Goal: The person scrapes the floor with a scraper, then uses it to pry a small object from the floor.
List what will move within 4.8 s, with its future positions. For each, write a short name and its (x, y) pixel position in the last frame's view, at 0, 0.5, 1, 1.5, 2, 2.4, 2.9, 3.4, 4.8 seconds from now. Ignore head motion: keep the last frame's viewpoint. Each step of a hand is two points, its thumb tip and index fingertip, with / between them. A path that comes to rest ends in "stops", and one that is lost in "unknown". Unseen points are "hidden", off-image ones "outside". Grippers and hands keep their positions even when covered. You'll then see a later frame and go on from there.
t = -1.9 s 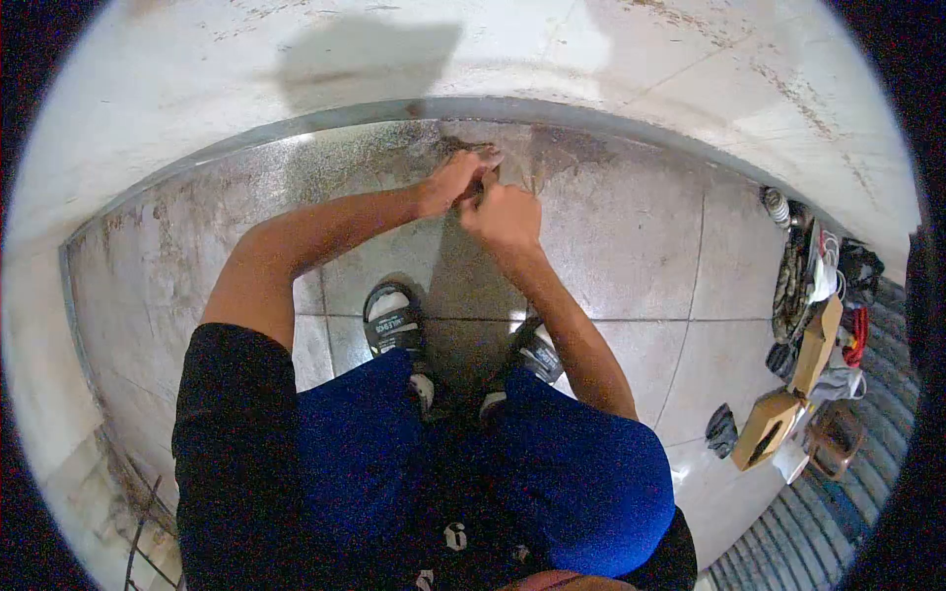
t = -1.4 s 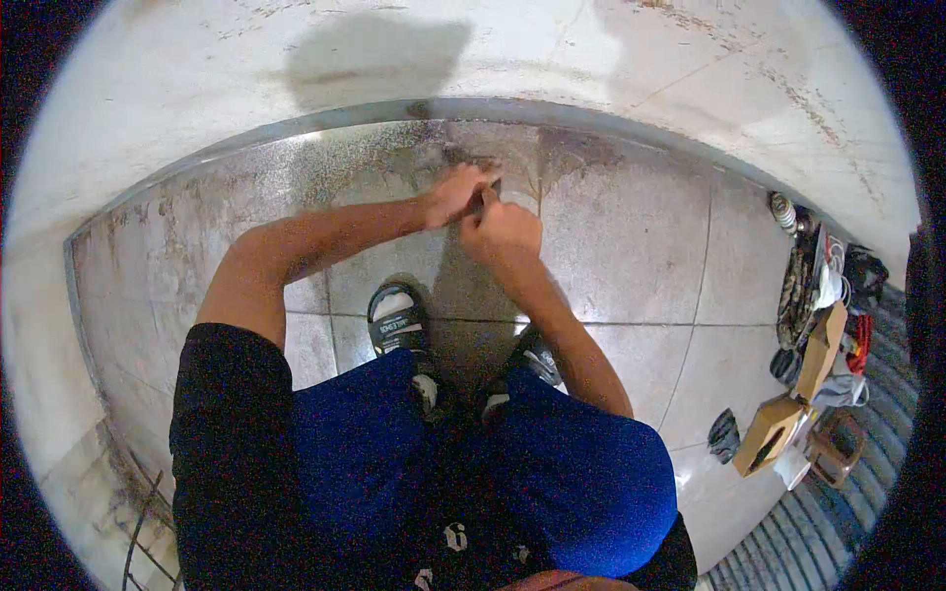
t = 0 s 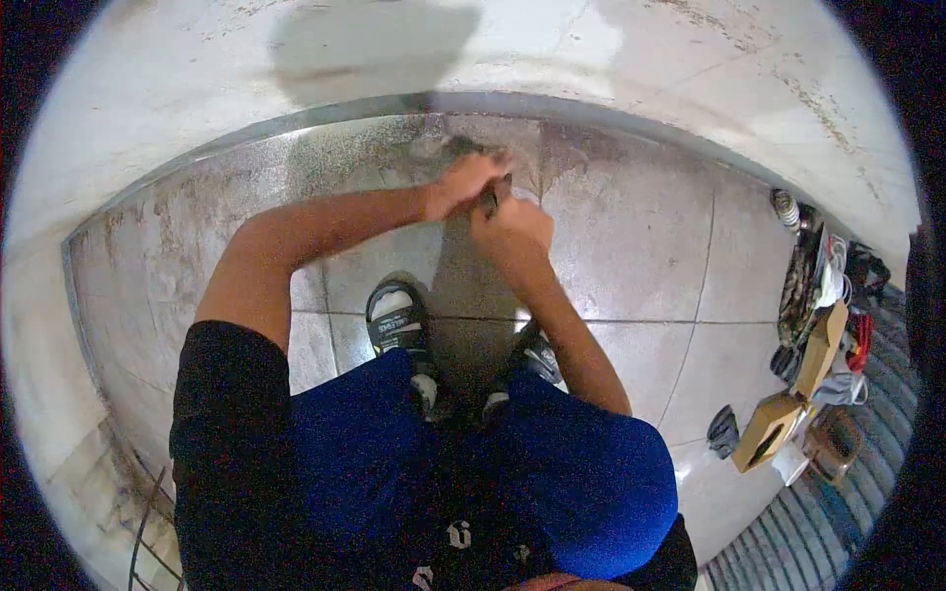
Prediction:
metal scraper with dark handle: (501, 185) (500, 172) (502, 174) (501, 173) (504, 188) (504, 196) (501, 168) (503, 171) (520, 187)
left hand: (511, 175)/(506, 161) (506, 160)/(505, 162) (509, 168)/(505, 170) (503, 157)/(517, 140) (503, 180)/(503, 172) (503, 180)/(500, 181) (505, 150)/(497, 151) (503, 162)/(505, 153) (484, 207)/(493, 172)
right hand: (485, 211)/(498, 189) (482, 196)/(498, 176) (484, 199)/(498, 185) (490, 195)/(501, 175) (489, 212)/(501, 184) (488, 226)/(502, 202) (486, 190)/(499, 171) (485, 194)/(500, 177) (516, 220)/(523, 207)

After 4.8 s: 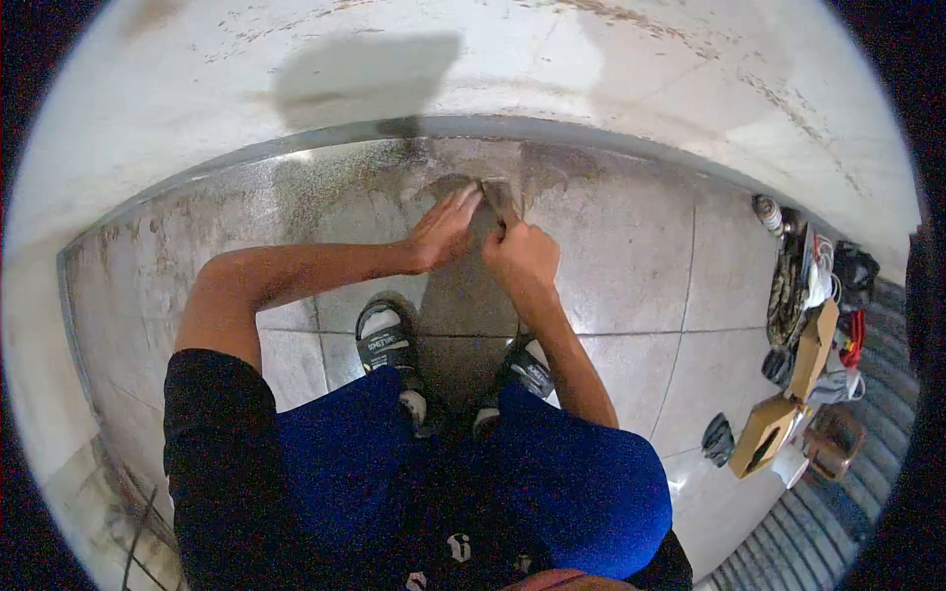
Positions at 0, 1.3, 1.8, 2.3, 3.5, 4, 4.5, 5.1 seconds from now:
metal scraper with dark handle: (501, 205) (434, 217) (414, 188) (432, 193) (417, 191) (426, 202) (418, 185) (425, 196)
left hand: (467, 227)/(476, 192) (403, 284)/(402, 276) (377, 295)/(374, 288) (423, 204)/(435, 173) (413, 207)/(424, 182) (419, 197)/(435, 174) (418, 181)/(425, 168) (423, 192)/(428, 175)
right hand: (497, 237)/(504, 225) (433, 239)/(455, 234) (409, 211)/(431, 203) (409, 224)/(427, 207) (395, 212)/(412, 196) (402, 226)/(420, 212) (396, 206)/(415, 189) (401, 224)/(423, 204)

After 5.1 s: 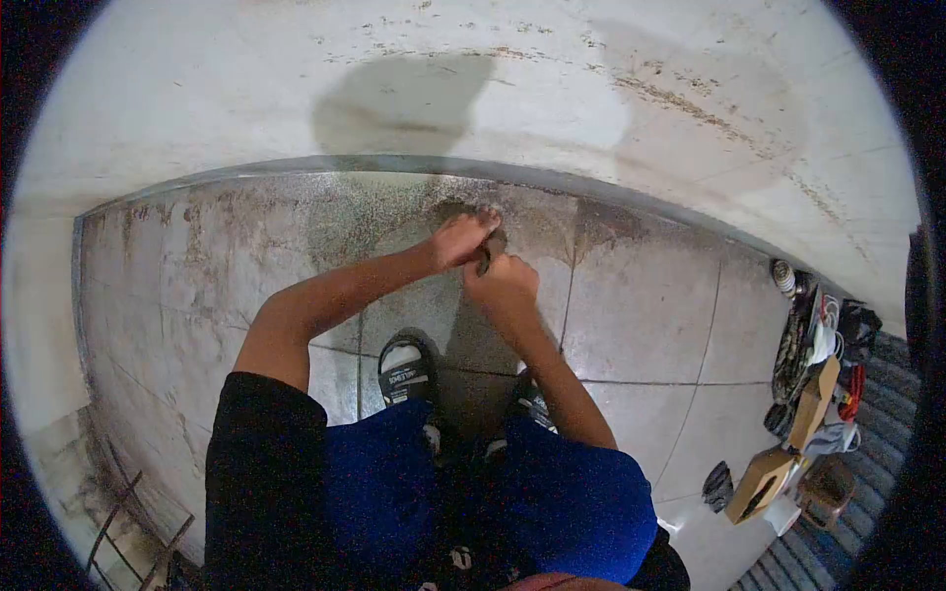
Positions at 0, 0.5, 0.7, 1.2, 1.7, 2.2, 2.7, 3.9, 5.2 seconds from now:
metal scraper with dark handle: (494, 239) (488, 216) (491, 240) (488, 226) (488, 215) (490, 226) (487, 241) (503, 242) (511, 230)
left hand: (487, 234)/(496, 219) (489, 229)/(492, 217) (498, 235)/(486, 228) (496, 214)/(480, 226) (497, 206)/(486, 213) (496, 211)/(484, 226) (489, 236)/(487, 231) (511, 231)/(499, 232) (516, 218)/(505, 226)
right hand: (473, 264)/(493, 248) (468, 237)/(487, 218) (469, 263)/(489, 243) (468, 253)/(485, 234) (470, 237)/(488, 219) (471, 246)/(491, 230) (464, 266)/(484, 247) (487, 262)/(503, 250) (490, 247)/(510, 235)

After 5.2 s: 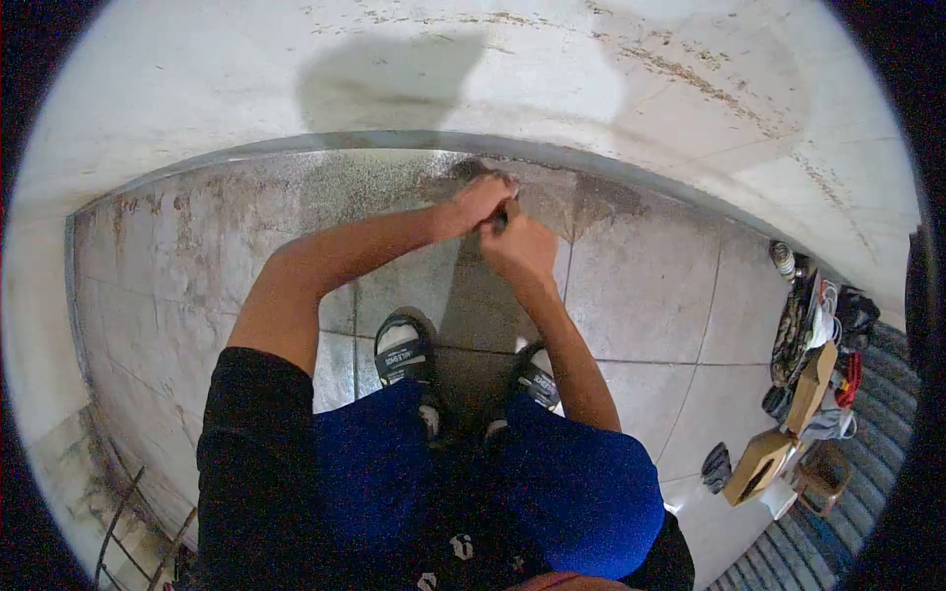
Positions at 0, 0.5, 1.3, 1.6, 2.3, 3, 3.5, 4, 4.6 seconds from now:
metal scraper with dark handle: (508, 205) (516, 201) (525, 192) (516, 234) (499, 207) (485, 205) (517, 210) (538, 221) (560, 256)
left hand: (514, 193)/(502, 201) (524, 192)/(512, 197) (528, 193)/(516, 192) (509, 229)/(510, 221) (505, 196)/(499, 199) (477, 200)/(476, 190) (516, 206)/(518, 198) (540, 215)/(540, 207) (546, 250)/(549, 234)
right hand: (487, 223)/(509, 210) (499, 216)/(516, 206) (508, 213)/(527, 196) (499, 254)/(517, 236) (482, 229)/(498, 213) (472, 231)/(486, 211) (505, 227)/(517, 215) (527, 236)/(541, 224) (554, 281)/(568, 260)

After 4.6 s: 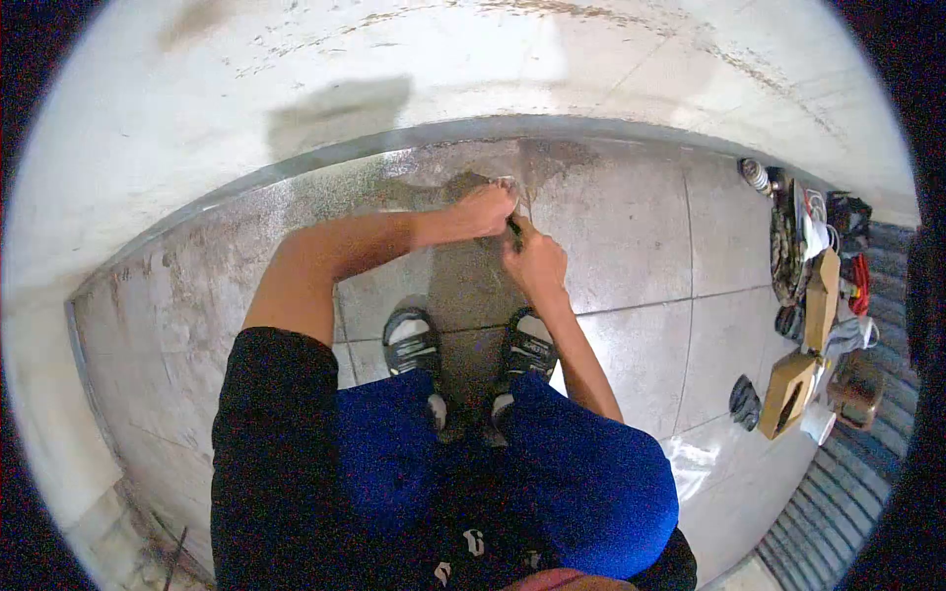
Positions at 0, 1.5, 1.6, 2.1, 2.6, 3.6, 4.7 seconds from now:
metal scraper with dark handle: (513, 217) (524, 182) (520, 164) (530, 176) (525, 181) (530, 182) (538, 232)
left hand: (500, 216)/(500, 201) (512, 181)/(512, 171) (512, 162)/(510, 157) (524, 177)/(521, 173) (518, 174)/(516, 171) (511, 181)/(508, 175) (526, 232)/(525, 226)
right hand: (510, 240)/(519, 217) (520, 194)/(528, 188) (516, 179)/(526, 174) (526, 192)/(538, 183) (520, 188)/(530, 183) (524, 188)/(534, 182) (537, 247)/(542, 239)

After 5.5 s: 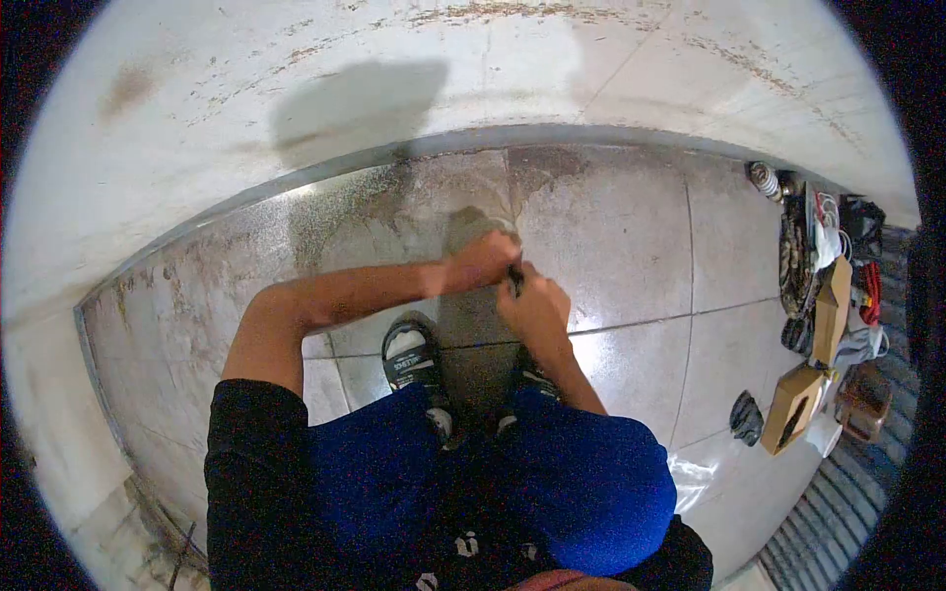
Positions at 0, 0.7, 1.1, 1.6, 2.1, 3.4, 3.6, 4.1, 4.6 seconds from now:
metal scraper with dark handle: (517, 266) (522, 255) (518, 242) (512, 214) (514, 213) (510, 181) (513, 210) (508, 184) (501, 178)
left hand: (507, 262)/(505, 253) (519, 248)/(518, 241) (515, 238)/(515, 227) (521, 208)/(512, 210) (518, 205)/(509, 210) (517, 171)/(508, 190) (516, 198)/(504, 207) (514, 178)/(508, 185) (500, 178)/(499, 179)
right hand: (507, 283)/(519, 272) (509, 270)/(522, 259) (503, 260)/(520, 249) (499, 236)/(513, 225) (500, 233)/(515, 226) (496, 204)/(514, 195) (496, 225)/(514, 222) (494, 207)/(511, 198) (488, 200)/(506, 189)

